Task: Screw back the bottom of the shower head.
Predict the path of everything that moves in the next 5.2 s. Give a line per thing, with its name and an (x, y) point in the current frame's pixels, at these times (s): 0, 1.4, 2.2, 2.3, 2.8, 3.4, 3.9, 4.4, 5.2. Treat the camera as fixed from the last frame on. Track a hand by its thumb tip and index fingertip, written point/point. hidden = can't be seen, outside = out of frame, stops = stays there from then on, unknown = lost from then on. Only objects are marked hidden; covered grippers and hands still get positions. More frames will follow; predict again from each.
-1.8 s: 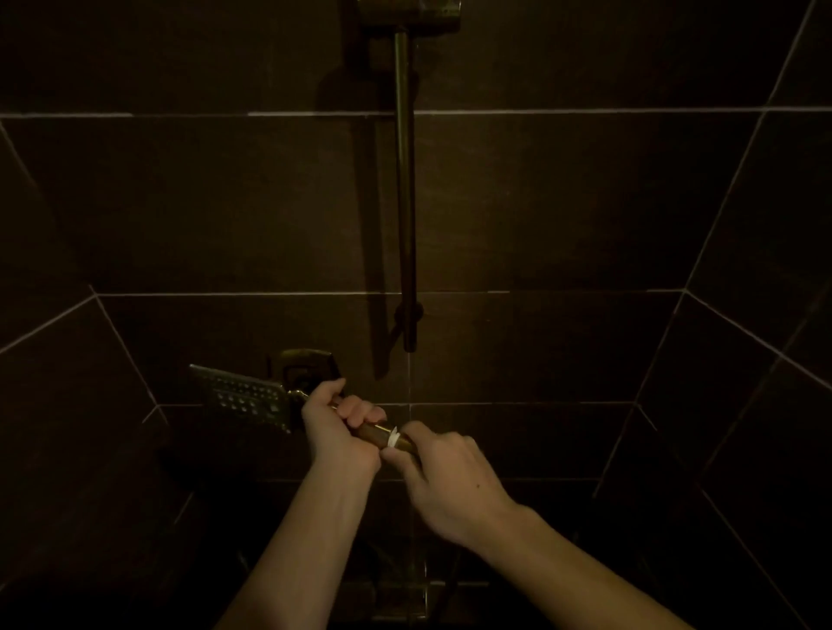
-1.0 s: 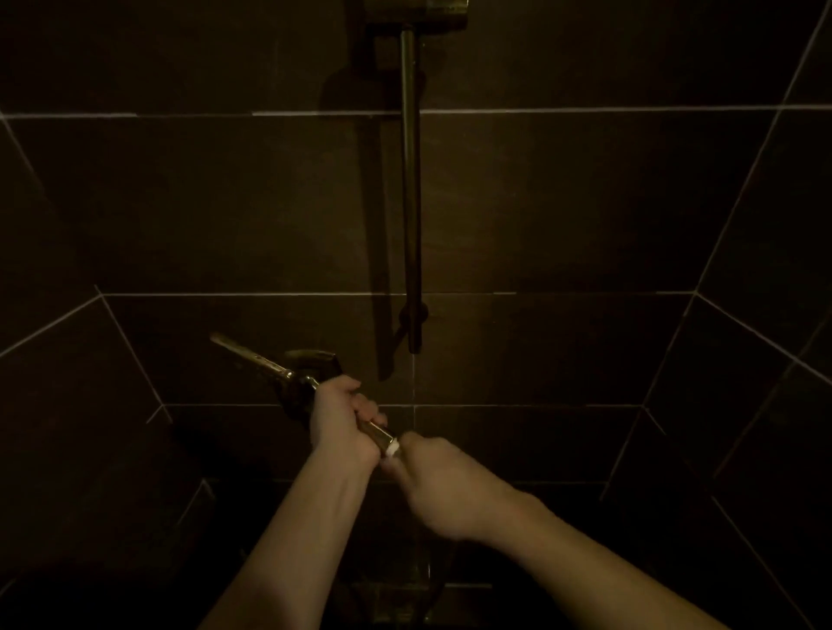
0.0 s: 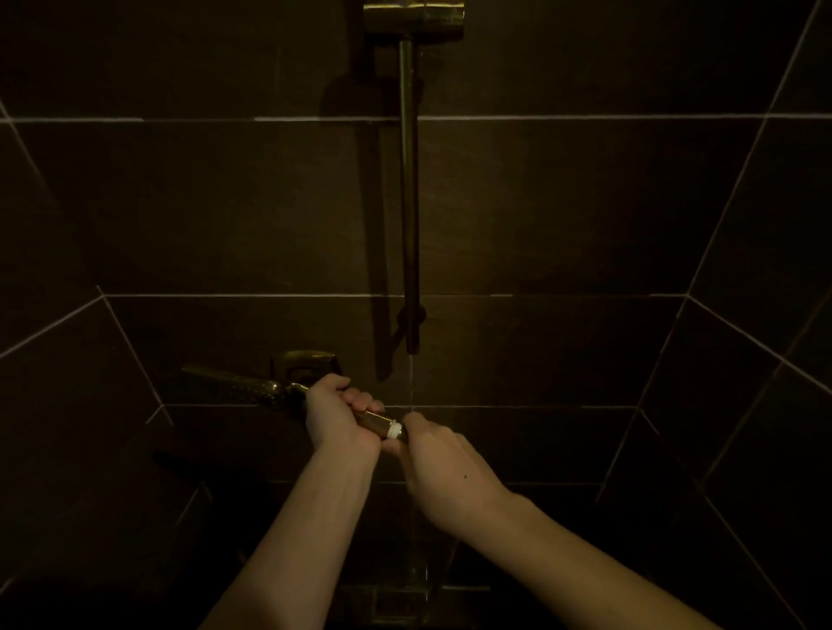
gold handheld shower head: (283, 392) (322, 350) (327, 359) (324, 358) (338, 347) (309, 352) (318, 345) (331, 331) (352, 346)
shower hose: (450, 566) (434, 586) (431, 599) (432, 597) (418, 588) (421, 578) (415, 591) (415, 589) (430, 581)
left hand: (354, 377)/(345, 388) (343, 354)/(344, 358) (344, 357)/(359, 367) (352, 360)/(338, 371) (349, 363)/(369, 367) (357, 356)/(347, 351) (355, 360)/(354, 360) (331, 336)/(354, 347) (390, 344)/(388, 354)
right hand: (378, 447)/(391, 440) (393, 436)/(380, 459) (385, 441)/(369, 471) (379, 444)/(361, 471) (386, 438)/(368, 456) (387, 426)/(369, 441) (366, 445)/(355, 466) (381, 433)/(359, 450) (381, 452)/(384, 468)

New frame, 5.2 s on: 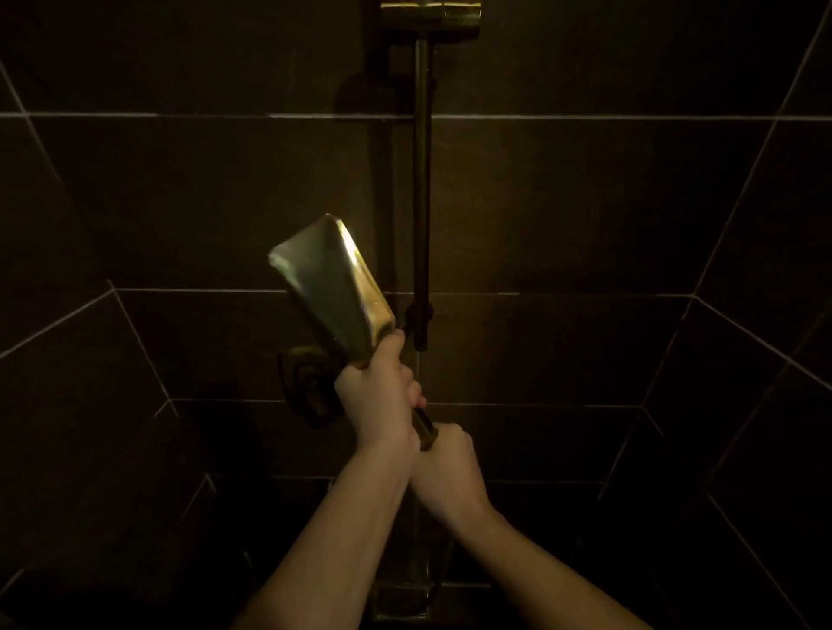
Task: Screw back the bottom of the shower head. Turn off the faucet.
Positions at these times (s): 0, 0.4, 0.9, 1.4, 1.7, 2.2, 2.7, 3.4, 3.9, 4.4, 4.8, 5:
gold handheld shower head: (367, 340) (355, 352) (334, 374) (332, 403) (317, 412) (195, 526) (191, 552) (205, 549) (200, 554) (195, 545) (203, 543) (205, 551)
shower hose: (442, 572) (449, 565) (425, 580) (425, 597) (354, 609) (274, 575) (285, 567) (282, 563) (282, 561) (276, 563) stops
left hand: (403, 339)/(402, 349) (384, 344)/(379, 351) (370, 344)/(371, 359) (379, 406)/(369, 422) (345, 422)/(345, 425) (230, 520)/(228, 523) (224, 545)/(223, 564) (240, 546)/(236, 565) (232, 548)/(232, 554) (223, 547)/(225, 557) (229, 544)/(229, 554) (231, 554)/(232, 561)
right hand: (393, 445)/(396, 461) (399, 447)/(402, 446) (394, 447)/(405, 439) (377, 508)/(374, 520) (316, 533)/(310, 536) (353, 429)/(372, 425) (340, 407)/(353, 405) (313, 385)/(320, 393) (318, 395)/(317, 404) (322, 399)/(321, 398) stops

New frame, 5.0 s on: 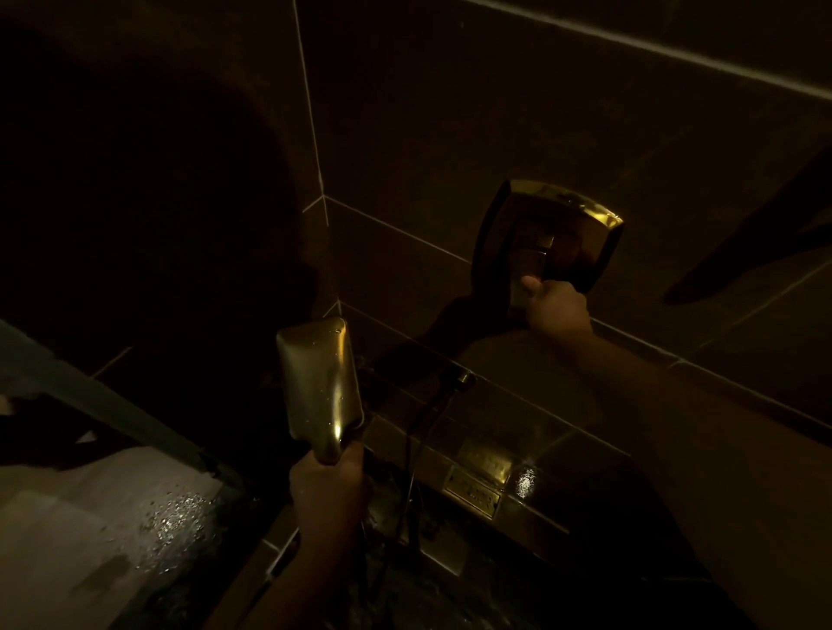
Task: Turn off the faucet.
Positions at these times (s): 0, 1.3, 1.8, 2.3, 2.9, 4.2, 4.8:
gold handheld shower head: (328, 430) (329, 475) (337, 469) (322, 462) (321, 469) (321, 466) (330, 467)
shower hose: (407, 500) (409, 519) (414, 532) (413, 525) (406, 525) (408, 516) (421, 512)
left hand: (357, 447)/(357, 462) (361, 489)/(365, 507) (367, 482)/(368, 501) (349, 475)/(349, 492) (350, 480)/(351, 498) (352, 475)/(355, 486) (358, 481)/(361, 492)

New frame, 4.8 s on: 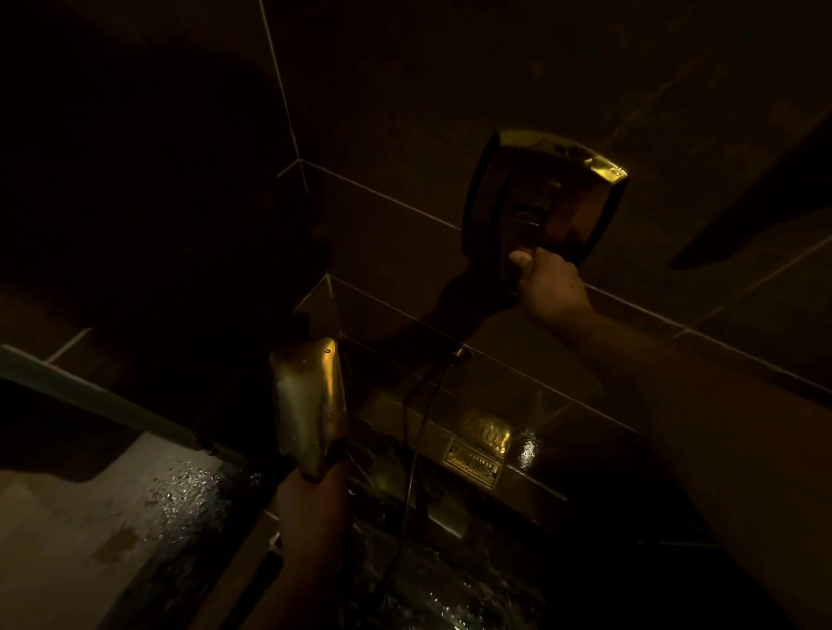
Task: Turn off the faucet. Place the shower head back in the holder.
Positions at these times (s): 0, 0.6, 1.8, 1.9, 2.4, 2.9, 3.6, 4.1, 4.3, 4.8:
gold handheld shower head: (312, 449) (329, 437) hidden hidden hidden hidden hidden hidden hidden hidden
left hand: (342, 462)/(345, 474) (376, 450)/(360, 457) unknown
right hand: (520, 256)/(515, 265) (516, 261)/(514, 282) unknown

